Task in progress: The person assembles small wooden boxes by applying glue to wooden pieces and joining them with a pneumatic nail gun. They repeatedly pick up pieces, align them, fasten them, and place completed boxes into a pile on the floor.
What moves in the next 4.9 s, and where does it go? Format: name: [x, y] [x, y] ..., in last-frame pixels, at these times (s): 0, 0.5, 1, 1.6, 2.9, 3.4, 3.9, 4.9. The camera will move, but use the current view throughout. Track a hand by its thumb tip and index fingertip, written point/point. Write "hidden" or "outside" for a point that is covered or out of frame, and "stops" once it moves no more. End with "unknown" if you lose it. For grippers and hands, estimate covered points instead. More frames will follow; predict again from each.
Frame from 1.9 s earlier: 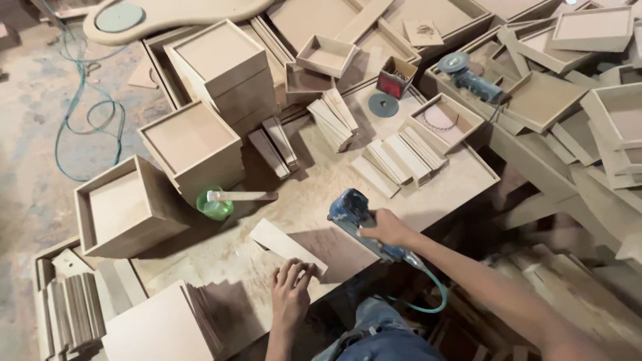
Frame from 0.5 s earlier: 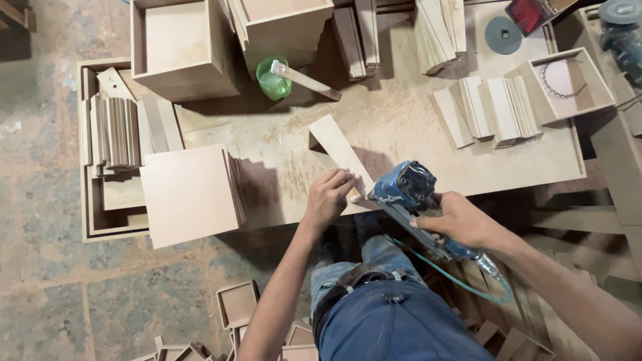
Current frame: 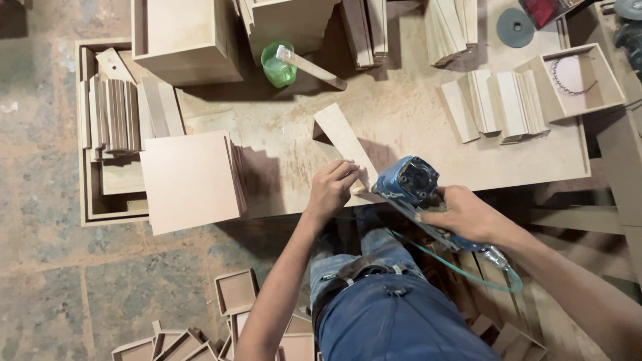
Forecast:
blue pneumatic nail gun: [425, 202] [426, 200] [432, 196] [430, 144] [428, 147] [428, 147] [428, 147] [430, 142]
shallow square wooden box: [342, 148] [343, 148] [343, 148] [334, 135] [326, 140] stops
left hand: [348, 183]/[360, 171] [346, 183]/[360, 171] [346, 183]/[359, 170] [364, 150]/[312, 128] [322, 134]/[343, 121] [344, 186]/[341, 175] [336, 187]/[335, 180] [329, 183]/[332, 171]
right hand: [420, 216]/[426, 210] [421, 216]/[428, 209] [427, 213]/[432, 204] [409, 148]/[419, 121] [359, 168]/[360, 150] [361, 172]/[358, 158] [360, 178]/[353, 168] [417, 152]/[425, 145]

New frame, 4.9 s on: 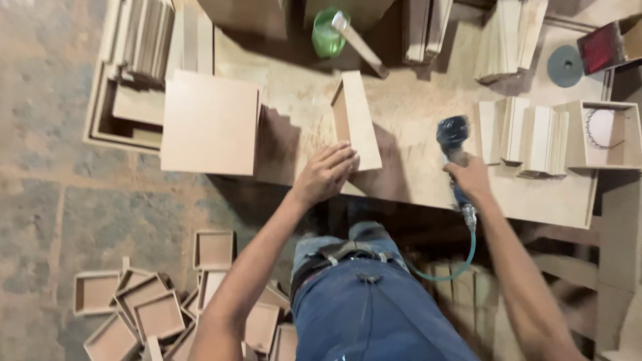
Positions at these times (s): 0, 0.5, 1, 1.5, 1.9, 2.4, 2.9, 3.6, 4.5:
blue pneumatic nail gun: [456, 155] [422, 187] [423, 186] [428, 190] [428, 188] [432, 189] [446, 169] [434, 156] [434, 151]
shallow square wooden box: [356, 122] [357, 123] [356, 122] [356, 122] [356, 122] [356, 122] [357, 121] [352, 119] [340, 133]
left hand: [350, 169]/[356, 158] [351, 169]/[358, 161] [354, 168]/[360, 160] [353, 169]/[358, 161] [352, 168]/[357, 161] [354, 167]/[356, 162] [346, 169]/[357, 158] [377, 153]/[352, 128] [302, 155]/[270, 123]
right hand: [440, 162]/[448, 158] [423, 214]/[428, 204] [427, 212]/[430, 198] [431, 216]/[436, 202] [430, 215]/[434, 201] [435, 216]/[438, 200] [434, 189]/[445, 178] [394, 130]/[399, 97] [359, 94]/[356, 99]

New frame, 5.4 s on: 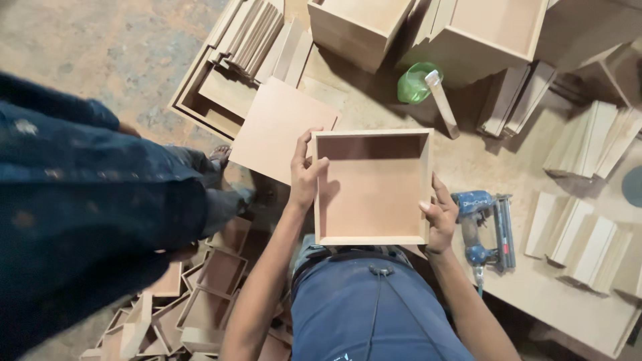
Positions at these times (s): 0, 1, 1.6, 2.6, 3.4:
shallow square wooden box: [372, 188] [361, 194] [363, 197] [404, 214] [295, 267]
left hand: [325, 163]/[318, 131] [316, 173]/[312, 139] [312, 175]/[306, 137] [340, 197]/[350, 182] [277, 298]/[257, 293]
right hand: [427, 204]/[426, 172] [426, 204]/[416, 178] [426, 208]/[422, 180] [465, 246]/[474, 205] [371, 194]/[371, 190]

